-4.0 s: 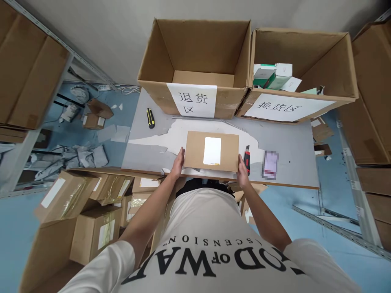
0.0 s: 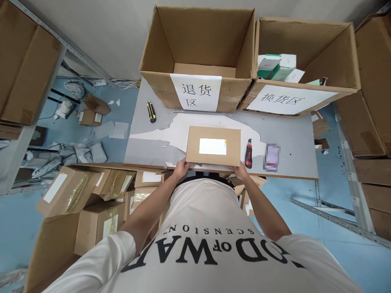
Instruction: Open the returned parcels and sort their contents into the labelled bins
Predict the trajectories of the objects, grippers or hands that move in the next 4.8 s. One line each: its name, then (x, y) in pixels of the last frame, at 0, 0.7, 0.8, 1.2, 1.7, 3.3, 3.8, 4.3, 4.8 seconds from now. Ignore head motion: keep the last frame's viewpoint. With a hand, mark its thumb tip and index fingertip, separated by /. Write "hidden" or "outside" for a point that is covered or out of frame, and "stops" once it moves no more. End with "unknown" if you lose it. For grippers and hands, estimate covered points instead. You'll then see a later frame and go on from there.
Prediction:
left hand: (193, 164)/(192, 161) (192, 142)/(187, 153) (192, 141)/(186, 151) (191, 141)/(188, 150) (193, 160)/(193, 154) (194, 162)/(193, 159) (191, 146)/(188, 151) (192, 140)/(189, 148) (189, 139)/(185, 136)
right hand: (229, 166)/(231, 157) (238, 147)/(240, 156) (237, 145)/(240, 155) (238, 146)/(237, 151) (231, 162)/(233, 152) (230, 164)/(231, 155) (238, 150)/(237, 153) (238, 145)/(235, 148) (245, 157)/(253, 151)

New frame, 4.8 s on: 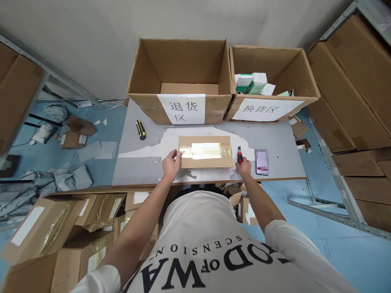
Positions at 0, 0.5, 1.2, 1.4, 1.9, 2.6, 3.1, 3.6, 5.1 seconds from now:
red and black utility knife: (239, 157) (246, 152) (197, 156) (176, 161) (177, 159) (202, 151) (207, 148) (195, 146) (254, 161)
left hand: (181, 153)/(177, 151) (198, 169)/(196, 160) (198, 173)/(197, 160) (198, 174)/(197, 160) (197, 174)/(197, 160) stops
right hand: (238, 164)/(244, 158) (247, 152)/(248, 151) (214, 150)/(215, 134) (202, 155)/(195, 147) (203, 155)/(191, 151) (203, 155)/(190, 152) (202, 154)/(190, 152) (200, 153)/(189, 151) (263, 163)/(245, 157)

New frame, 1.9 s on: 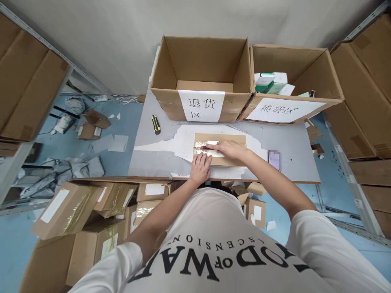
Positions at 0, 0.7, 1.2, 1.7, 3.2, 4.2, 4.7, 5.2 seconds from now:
red and black utility knife: (211, 147) (233, 142) (237, 140) (228, 137) (282, 155) (301, 160) (298, 155) (290, 154)
left hand: (211, 169)/(212, 156) (210, 168)/(211, 156) (210, 168)/(210, 156) (209, 168)/(210, 157) (208, 169)/(211, 158) (221, 169)/(221, 142) stops
right hand: (219, 151)/(207, 146) (219, 151)/(206, 147) (219, 150)/(206, 147) (216, 149)/(205, 146) (280, 162)/(261, 155) (262, 166)/(260, 156) (261, 164)/(259, 154) (263, 169)/(257, 158)

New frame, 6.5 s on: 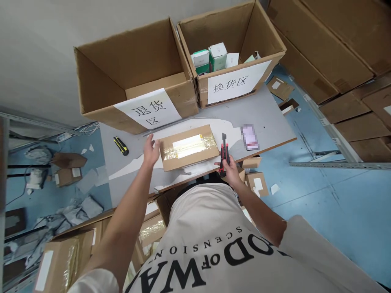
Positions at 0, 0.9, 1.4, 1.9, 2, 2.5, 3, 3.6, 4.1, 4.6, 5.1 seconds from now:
small taped cardboard parcel: (188, 147) (186, 146) (182, 147) (181, 148) (182, 148) (181, 148) (180, 144) (180, 147) stops
red and black utility knife: hidden (214, 126) (195, 115) (196, 125) (205, 138) (202, 164) (203, 129) (203, 128) (212, 143) (214, 144) (220, 155)
left hand: (162, 140)/(156, 134) (160, 158)/(161, 156) (169, 172)/(168, 170) (167, 170)/(166, 169) (160, 155)/(160, 153) (165, 127)/(166, 125) unknown

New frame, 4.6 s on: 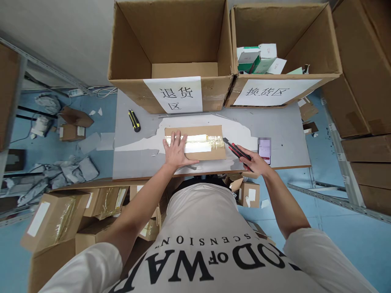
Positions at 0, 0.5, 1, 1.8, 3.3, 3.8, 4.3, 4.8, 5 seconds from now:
red and black utility knife: (238, 152) (238, 165) (243, 165) (232, 146) (229, 153) stops
left hand: (197, 161)/(187, 135) (197, 161)/(187, 135) (199, 162)/(188, 136) (195, 160)/(194, 149) (184, 168)/(184, 152) (180, 157)/(175, 153) (181, 174)/(180, 168) (197, 154)/(187, 154) (188, 158)/(176, 141)
right hand: (239, 159)/(237, 146) (242, 171)/(239, 158) (243, 170)/(247, 159) (232, 139)/(239, 128) (211, 162)/(210, 150) (214, 156)/(213, 151) (214, 168)/(213, 164) (203, 148)/(204, 150) (209, 155)/(219, 135)

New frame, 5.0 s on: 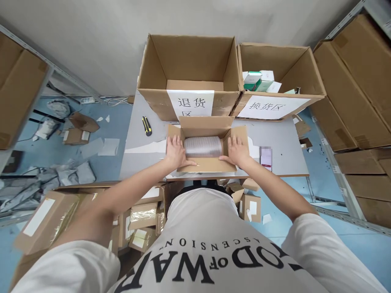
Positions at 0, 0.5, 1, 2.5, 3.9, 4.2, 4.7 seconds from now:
small taped cardboard parcel: (206, 146) (205, 143) (205, 143) (204, 139) (186, 123) stops
flat orange and black item in translucent wrap: (203, 146) (203, 146) (201, 147) (208, 138) (210, 151) (219, 155) (226, 162)
left hand: (199, 158)/(187, 144) (196, 165)/(179, 138) (197, 166)/(179, 140) (196, 160)/(188, 157) (199, 153)/(195, 150) (205, 156)/(202, 152) (210, 160)/(208, 157)
right hand: (218, 157)/(226, 140) (219, 161)/(233, 139) (204, 146)/(215, 142) (219, 139)/(218, 132) (239, 167)/(233, 165) (239, 160)/(236, 155) (238, 163)/(239, 160)

